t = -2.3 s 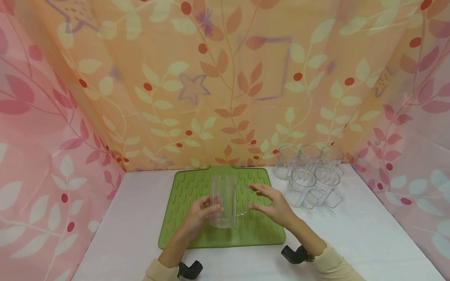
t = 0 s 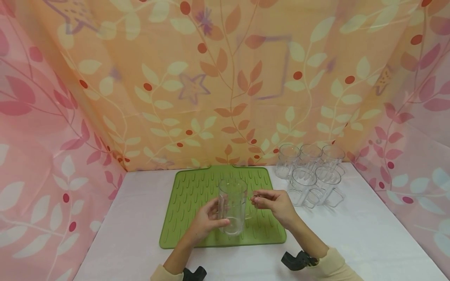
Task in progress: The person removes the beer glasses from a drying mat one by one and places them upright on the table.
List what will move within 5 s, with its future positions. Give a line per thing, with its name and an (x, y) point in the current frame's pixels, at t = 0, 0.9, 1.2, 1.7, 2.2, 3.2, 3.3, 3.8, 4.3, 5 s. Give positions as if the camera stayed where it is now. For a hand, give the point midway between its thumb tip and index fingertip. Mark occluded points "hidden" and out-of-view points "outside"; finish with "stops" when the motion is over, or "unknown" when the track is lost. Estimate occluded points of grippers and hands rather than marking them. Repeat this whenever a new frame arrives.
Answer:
clear glass beer mug: (233, 206) (243, 197) (255, 187) (269, 169) (290, 156) (339, 157) (343, 157) (360, 157) (368, 164) (358, 179)
left hand: (227, 209) (229, 206) (228, 207) (215, 211) (192, 211) (171, 229) (171, 230) (170, 233) stops
right hand: (253, 198) (265, 191) (278, 184) (293, 171) (314, 161) (368, 162) (371, 164) (387, 166) (399, 174) (383, 188)

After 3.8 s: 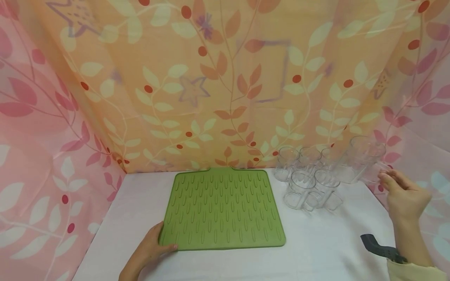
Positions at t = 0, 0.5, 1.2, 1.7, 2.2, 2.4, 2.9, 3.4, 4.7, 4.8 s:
clear glass beer mug: (359, 160) (366, 167) (357, 182) (347, 190) stops
right hand: (386, 169) (397, 177) (381, 191) (366, 198) (363, 200) (363, 201) (369, 204) (373, 200) (342, 182) (337, 182)

